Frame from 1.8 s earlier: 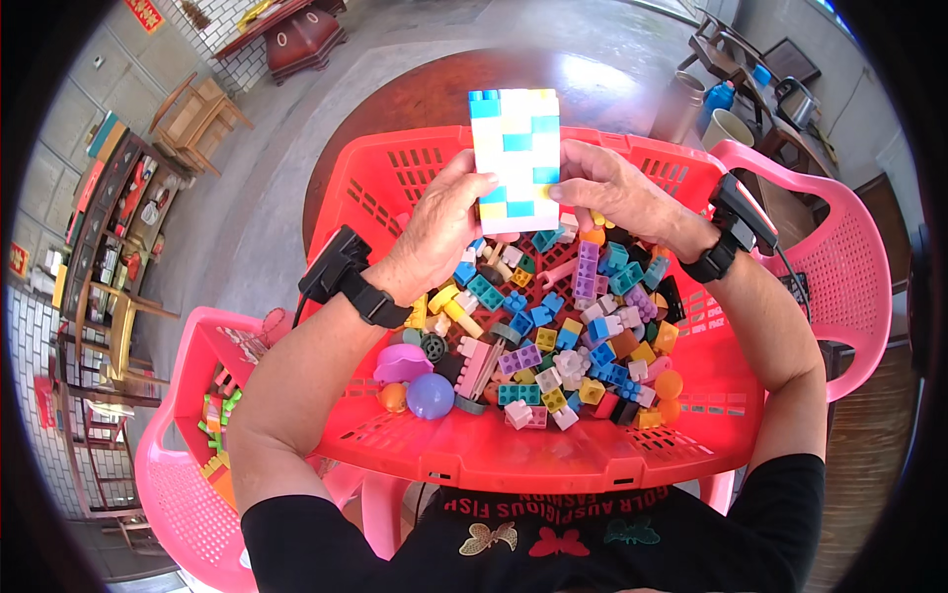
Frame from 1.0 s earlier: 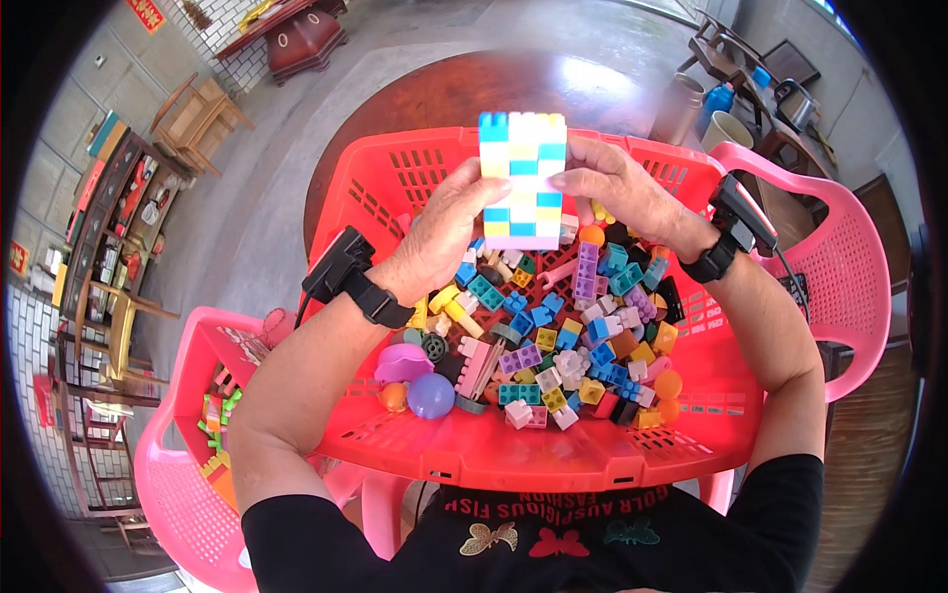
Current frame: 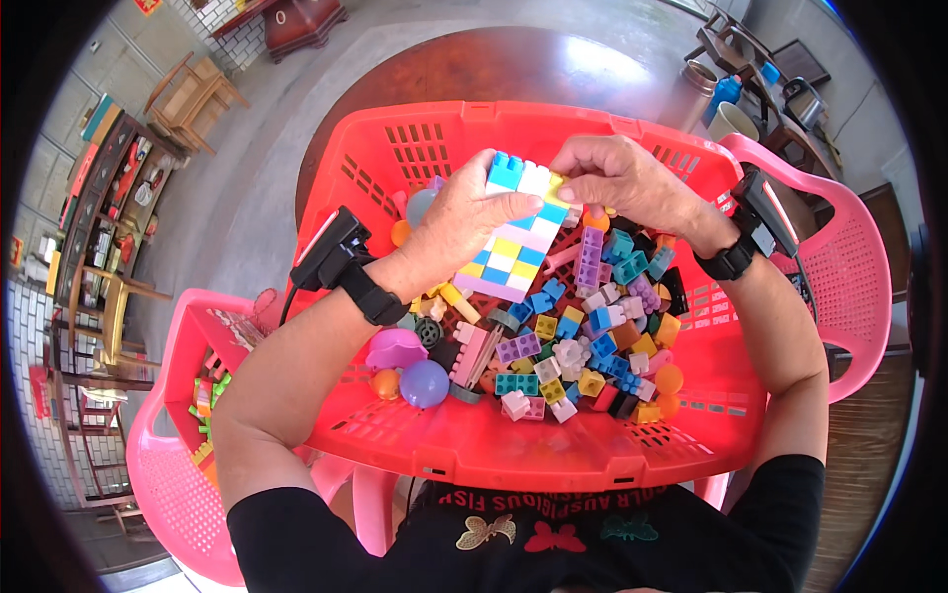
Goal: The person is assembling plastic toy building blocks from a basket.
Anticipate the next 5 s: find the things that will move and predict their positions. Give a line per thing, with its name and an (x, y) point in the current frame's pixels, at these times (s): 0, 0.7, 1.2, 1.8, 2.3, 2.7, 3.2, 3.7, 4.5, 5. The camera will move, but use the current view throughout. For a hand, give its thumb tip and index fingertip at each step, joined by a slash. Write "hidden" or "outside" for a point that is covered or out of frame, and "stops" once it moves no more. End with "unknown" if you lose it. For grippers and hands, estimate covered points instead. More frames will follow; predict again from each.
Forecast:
multicolored block stack: (514, 227) (501, 222) (490, 203) (502, 205) (511, 196) (503, 181) (527, 196) (544, 197) (549, 203) (544, 207)
left hand: (535, 196)/(524, 176) (533, 199)/(524, 172) (511, 167)/(498, 146) (497, 169)/(505, 149) (497, 142)/(510, 137) (489, 134)/(494, 125) (515, 164)/(506, 153) (527, 162)/(510, 150) (547, 197)/(514, 156) (536, 200)/(523, 155)
right hand: (556, 190)/(553, 187) (554, 169)/(549, 178) (571, 219)/(557, 217) (550, 278)/(524, 253) (574, 283)/(543, 252) (543, 219)/(519, 182) (546, 208)/(541, 182) (560, 187)/(558, 152) (560, 185)/(553, 153) (551, 195)/(535, 167)

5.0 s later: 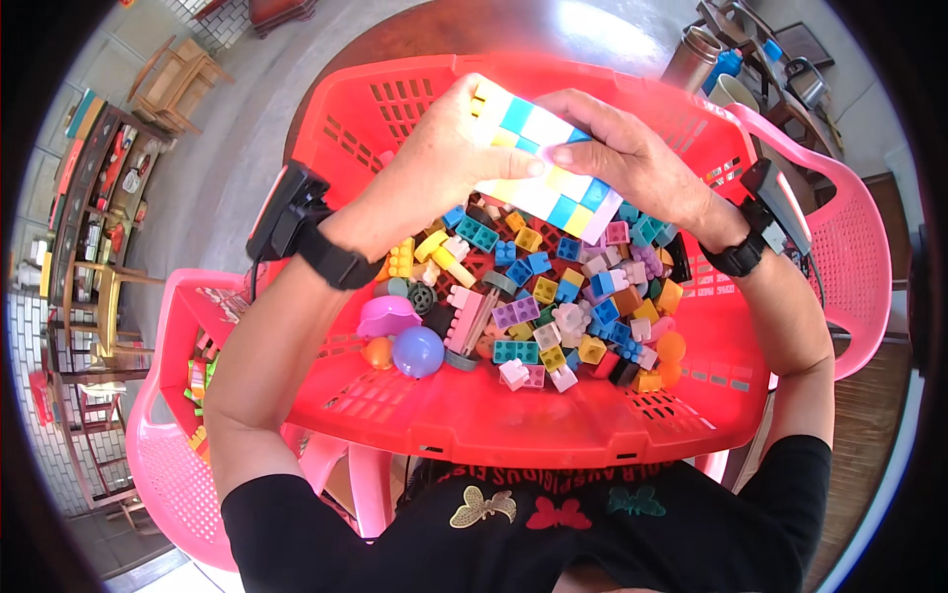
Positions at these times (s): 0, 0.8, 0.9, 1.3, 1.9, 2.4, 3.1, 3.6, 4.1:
multicolored block stack: (545, 163) (503, 107) (500, 110) (476, 98) (519, 172) (521, 183) (523, 183) (515, 203) (504, 194)
long light purple brick: (601, 222) (601, 222) (601, 222) (563, 174) (635, 32) (616, 81) (572, 96) (567, 111) (553, 102)
left hand: (536, 155)/(522, 109) (498, 98)/(506, 78) (496, 98)/(503, 78) (457, 77)/(484, 56) (526, 155)/(531, 124) (537, 169)/(541, 138) (547, 168)/(543, 145) (547, 185)/(555, 88) (535, 171)/(549, 97)
right hand: (552, 150)/(534, 122) (609, 174)/(574, 152) (616, 203)/(583, 198) (597, 195)/(601, 182) (626, 54)/(582, 30) (586, 96)/(563, 109) (571, 147)/(565, 126) (555, 188)/(559, 124) (536, 192)/(550, 119)

